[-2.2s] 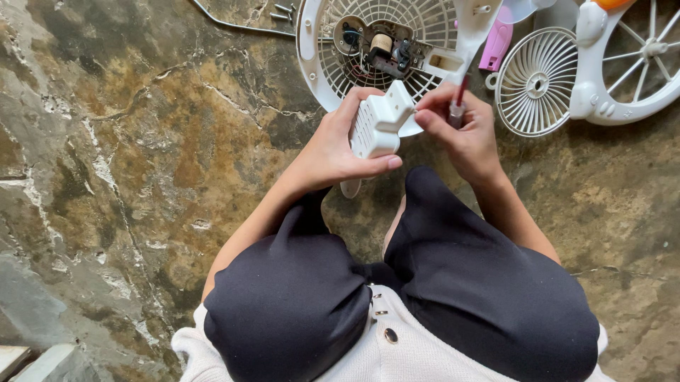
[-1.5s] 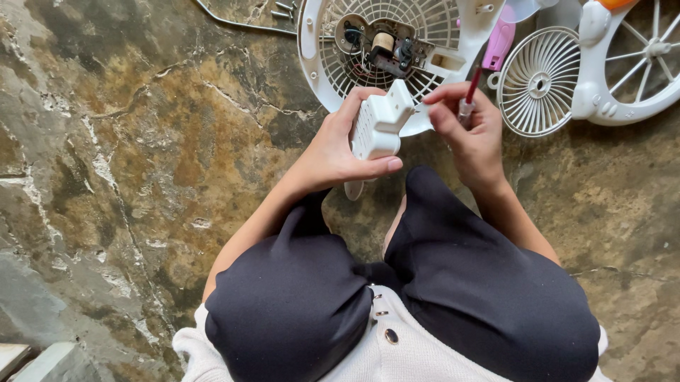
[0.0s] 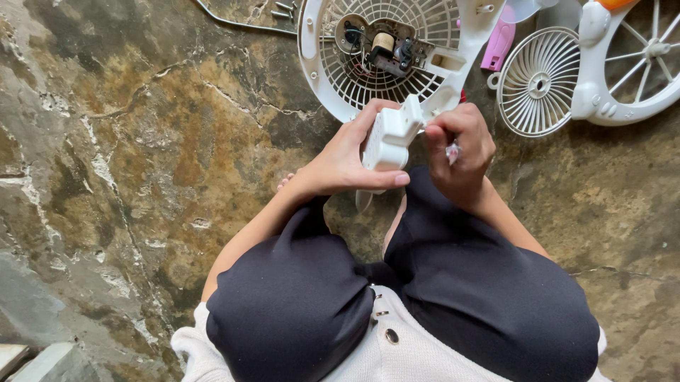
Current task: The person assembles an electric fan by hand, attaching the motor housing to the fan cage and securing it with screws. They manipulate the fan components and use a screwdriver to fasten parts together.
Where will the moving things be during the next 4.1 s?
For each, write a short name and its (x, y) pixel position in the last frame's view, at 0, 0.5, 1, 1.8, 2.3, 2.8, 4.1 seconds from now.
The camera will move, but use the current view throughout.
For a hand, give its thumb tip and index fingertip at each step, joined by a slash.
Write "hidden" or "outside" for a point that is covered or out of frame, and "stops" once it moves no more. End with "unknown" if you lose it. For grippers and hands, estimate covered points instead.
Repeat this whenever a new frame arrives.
white plastic vented motor cover: (387, 143) (384, 133) (381, 127) (379, 122) (381, 126) (374, 131) (381, 138)
red screwdriver with clear handle: (453, 151) (468, 104) (445, 93) (460, 100) (446, 94) (432, 112) (444, 116)
left hand: (405, 180)/(402, 111) (402, 173)/(397, 103) (397, 163)/(393, 101) (396, 155)/(391, 97) (398, 162)/(390, 99) (392, 165)/(383, 106) (396, 174)/(393, 112)
right hand: (428, 123)/(440, 123) (434, 123)/(428, 125) (426, 116)/(422, 109) (415, 124)/(426, 107) (427, 110)/(421, 109) (419, 128)/(410, 127) (420, 127)/(419, 125)

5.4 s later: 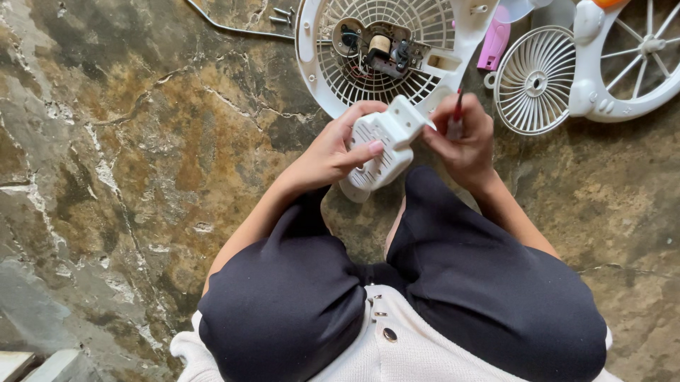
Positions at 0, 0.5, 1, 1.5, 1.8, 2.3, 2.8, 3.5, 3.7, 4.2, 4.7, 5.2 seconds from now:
white plastic vented motor cover: (380, 149) (383, 152) (364, 126) (363, 119) (362, 114) (353, 108) (360, 110) (364, 112) (362, 109) (366, 108) (365, 108) (356, 104)
red screwdriver with clear handle: (457, 115) (441, 114) (423, 97) (407, 113) (409, 111) (407, 122) (412, 119) (413, 126) (410, 123) (409, 114) (414, 111) (425, 107)
left hand: (380, 149)/(387, 113) (384, 164)/(391, 120) (367, 123)/(351, 76) (368, 116)/(352, 69) (374, 121)/(356, 71) (372, 118)/(347, 96) (385, 131)/(359, 92) (385, 128)/(364, 94) (381, 127)/(358, 88) (382, 128)/(364, 87) (379, 120)/(362, 88) (373, 111)/(361, 80)
right hand: (420, 120)/(435, 113) (416, 135)/(416, 117) (440, 119)/(440, 92) (419, 128)/(425, 111) (417, 124)/(425, 112) (420, 146)/(415, 114) (420, 126)/(417, 123) (429, 116)/(402, 128) (425, 134)/(406, 135) (414, 130)/(405, 111) (417, 125)/(413, 104) (416, 116)/(426, 92)

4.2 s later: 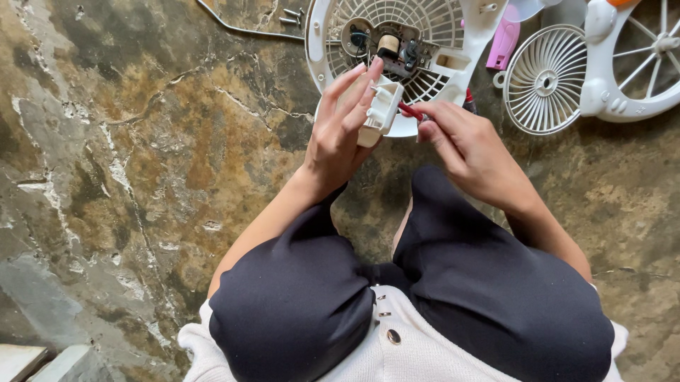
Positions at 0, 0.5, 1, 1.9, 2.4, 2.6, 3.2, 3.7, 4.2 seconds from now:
white plastic vented motor cover: (374, 108) (374, 109) (364, 105) (356, 101) (357, 100) (356, 100) (356, 99) (360, 103) (350, 97)
red screwdriver with clear handle: (418, 115) (422, 112) (434, 107) (440, 105) (417, 115) (431, 117) (420, 122) (422, 129) (447, 116)
left hand: (390, 129)/(373, 88) (387, 121)/(371, 88) (381, 112)/(370, 80) (383, 120)/(392, 109) (385, 126)/(391, 115) (380, 123)/(396, 109) (377, 126)/(395, 110) (376, 131)/(396, 119) (364, 120)/(388, 113)
right hand: (423, 131)/(413, 112) (425, 126)/(422, 105) (424, 117)/(435, 93) (419, 108)/(435, 105) (415, 110)/(429, 102) (413, 117)/(441, 117) (418, 108)/(434, 104) (422, 130)/(428, 113) (423, 118)/(413, 98)

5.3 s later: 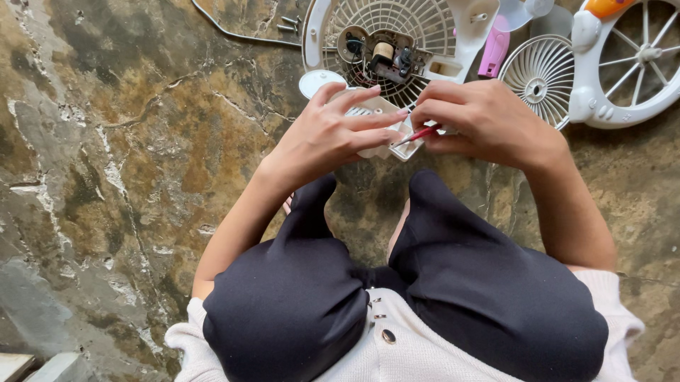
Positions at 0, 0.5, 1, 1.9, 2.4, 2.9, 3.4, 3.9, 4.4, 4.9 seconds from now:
white plastic vented motor cover: (361, 115) (362, 114) (344, 100) (255, 94) (267, 102) stops
red screwdriver with clear handle: (429, 131) (447, 107) (415, 96) (437, 56) (476, 69) (499, 45) (499, 50) (482, 72) (465, 124) (498, 120)
large white round fan cage: (391, 52) (391, 52) (391, 52) (385, 58) (392, 58) (408, 28) (406, 30) (400, 38) (380, 94) (377, 100)
left hand: (363, 160)/(395, 133) (372, 150)/(393, 126) (367, 128)/(386, 105) (277, 97)/(281, 80) (334, 87)/(328, 69) (358, 98)/(348, 83) (358, 76)/(352, 70) (283, 12)/(278, 12) (295, 19)/(293, 8) (371, 112)/(374, 90)
right hand: (429, 145)/(423, 120) (422, 119)/(415, 107) (406, 107)/(397, 92) (428, 74)/(442, 73) (440, 93)/(473, 72) (470, 56)/(496, 43) (472, 61)/(498, 49) (466, 74)/(489, 65) (445, 121)/(462, 123) (490, 130)/(498, 122)

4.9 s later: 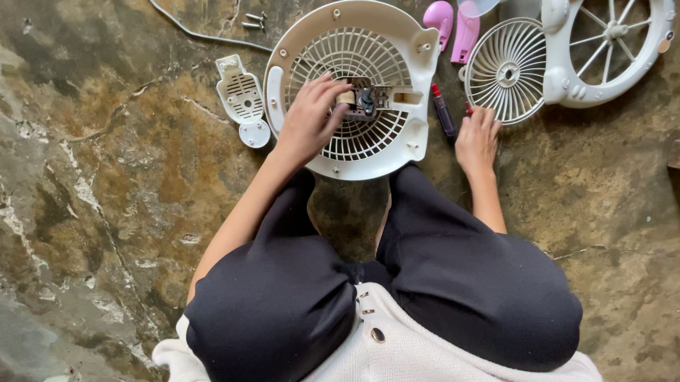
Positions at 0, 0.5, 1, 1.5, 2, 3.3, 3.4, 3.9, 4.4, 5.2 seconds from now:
red screwdriver with clear handle: (469, 110) (446, 116) (396, 130) stops
dark metal fan motor with coil: (355, 101) (355, 101) (355, 101) (346, 112) (350, 110) (349, 65) (348, 65) (359, 69) (353, 104) (349, 106)
left hand: (344, 108)/(345, 86) (297, 53)/(336, 56) (240, 64)/(297, 51) (292, 81)/(297, 68) (317, 113)/(324, 69) (334, 76)/(324, 38) (338, 84)/(325, 37) (327, 98)/(323, 93) (310, 99)/(311, 92) (325, 114)/(320, 105)
right hand: (464, 120)/(471, 111) (466, 81)/(471, 60) (357, 108)/(343, 81) (364, 99)/(366, 93) (364, 107)/(359, 102) (343, 99)/(339, 29) (349, 95)/(342, 32) (357, 101)/(361, 48) (362, 127)/(362, 86) (355, 126)/(358, 87)

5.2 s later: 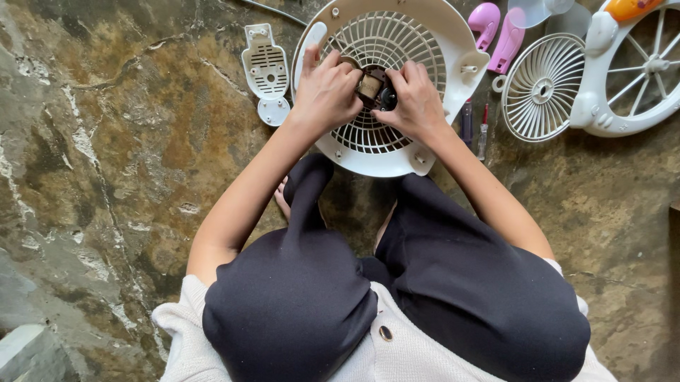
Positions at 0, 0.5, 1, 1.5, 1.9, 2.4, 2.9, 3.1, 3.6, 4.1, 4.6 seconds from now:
left hand: (351, 96)/(348, 85) (350, 95)/(355, 71) (337, 83)/(351, 74) (359, 108)/(384, 63) (356, 108)/(381, 65) (362, 107)/(383, 62) (363, 110)/(394, 69) (360, 107)/(393, 70) (353, 106)/(396, 55) (354, 101)/(383, 71) (350, 92)/(378, 64)
right hand: (379, 113)/(391, 72) (379, 115)/(391, 74) (378, 112)/(392, 68) (398, 110)/(395, 76) (389, 121)/(397, 77) (408, 104)/(396, 69) (433, 71)/(431, 58) (432, 71)/(430, 65) (426, 78)/(423, 71) (385, 122)/(398, 85) (390, 123)/(401, 81)

